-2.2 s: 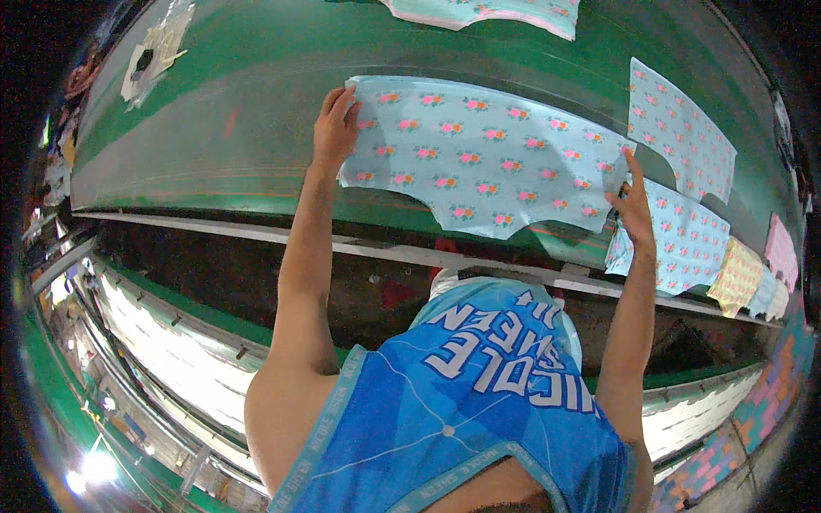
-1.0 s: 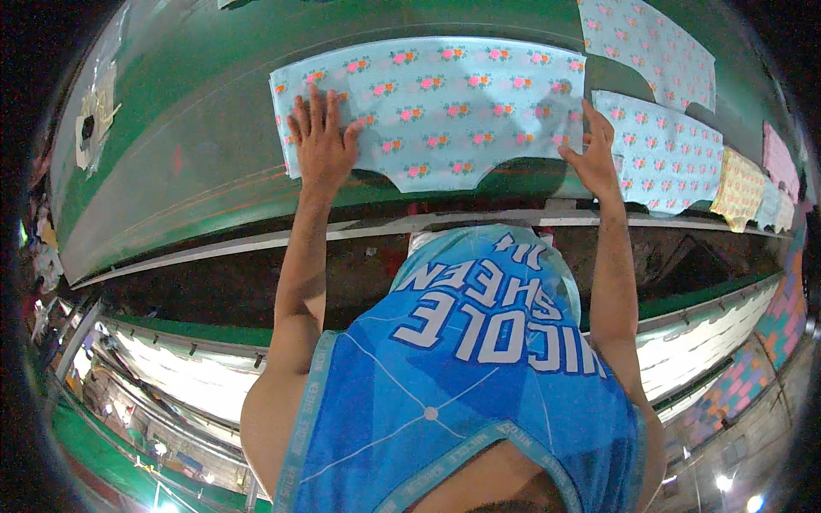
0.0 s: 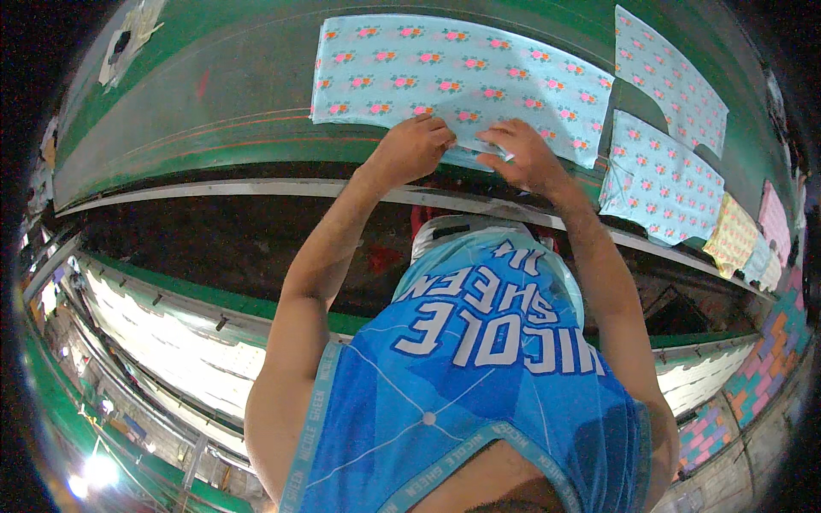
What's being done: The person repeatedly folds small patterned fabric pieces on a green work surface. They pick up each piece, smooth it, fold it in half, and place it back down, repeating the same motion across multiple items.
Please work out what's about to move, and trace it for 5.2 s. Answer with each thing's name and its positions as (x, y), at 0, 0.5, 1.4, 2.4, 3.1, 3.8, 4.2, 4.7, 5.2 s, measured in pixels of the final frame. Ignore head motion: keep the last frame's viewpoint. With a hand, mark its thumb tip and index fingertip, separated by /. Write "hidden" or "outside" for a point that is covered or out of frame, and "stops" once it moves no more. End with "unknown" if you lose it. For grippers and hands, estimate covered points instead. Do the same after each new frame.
left hand: (446, 147)/(449, 141) (454, 184)/(462, 163) (467, 183)/(474, 156) (450, 171)/(453, 153) (456, 202)/(463, 174) (377, 85)/(347, 59) (377, 51)/(353, 28) (426, 51)/(414, 34) (601, 157)/(584, 150)
right hand: (485, 152)/(484, 130) (479, 145)/(482, 137) (480, 136)/(478, 123) (481, 135)/(480, 133) (481, 159)/(470, 155) (543, 111)/(565, 87) (555, 90)/(582, 66) (584, 181)/(600, 157) (613, 178)/(616, 173)

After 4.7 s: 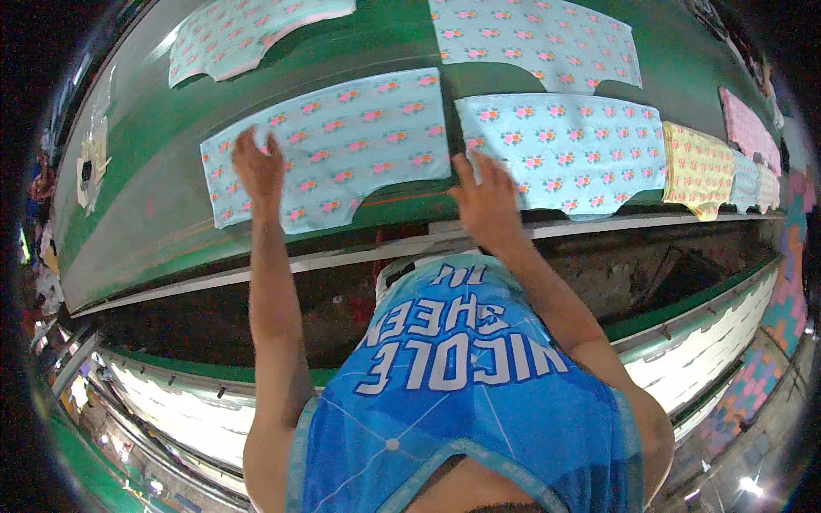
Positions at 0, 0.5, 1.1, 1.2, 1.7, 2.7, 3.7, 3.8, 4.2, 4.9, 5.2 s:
light blue floral fabric piece: (571, 150) (571, 150) (571, 150) (571, 150) (571, 150) (568, 150) (593, 205) (573, 190) (434, 199) (305, 158) (310, 157)
left hand: (273, 138)/(259, 128) (469, 156)/(449, 158) (470, 138)/(438, 129) (467, 133)/(434, 125) (461, 107)/(429, 94) (472, 138)/(475, 125) (491, 224)/(490, 219) (429, 199)/(428, 194) (257, 245)/(252, 243) (206, 147)/(202, 149) (210, 144)/(206, 145)
right hand: (451, 191)/(459, 158) (492, 172)/(496, 164) (480, 199)/(486, 191) (479, 199)/(485, 192) (473, 199)/(475, 191) (640, 118)/(643, 112) (708, 171)/(704, 157) (714, 165)/(715, 151) (665, 156)/(661, 153) (447, 138)/(451, 85) (453, 137)/(453, 82)

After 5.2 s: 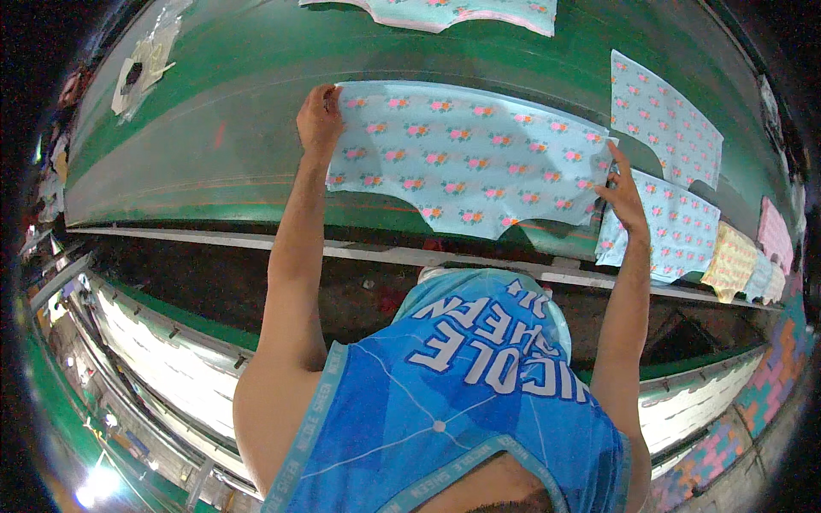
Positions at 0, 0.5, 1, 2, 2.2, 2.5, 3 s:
light blue floral fabric piece: (670, 227) (670, 227) (670, 227) (670, 227) (670, 227) (670, 227) (682, 244)
left hand: (338, 90)/(332, 88) (338, 89)/(332, 86) (391, 114)/(373, 86) (333, 170)/(302, 160) (378, 161)/(351, 146) (589, 171)/(583, 159) (630, 192)/(633, 191)
right hand: (593, 190)/(608, 143) (593, 187)/(606, 139) (560, 160)/(571, 135) (552, 174)/(572, 142) (546, 221)/(560, 183) (599, 234)/(616, 205) (663, 217)/(670, 201)

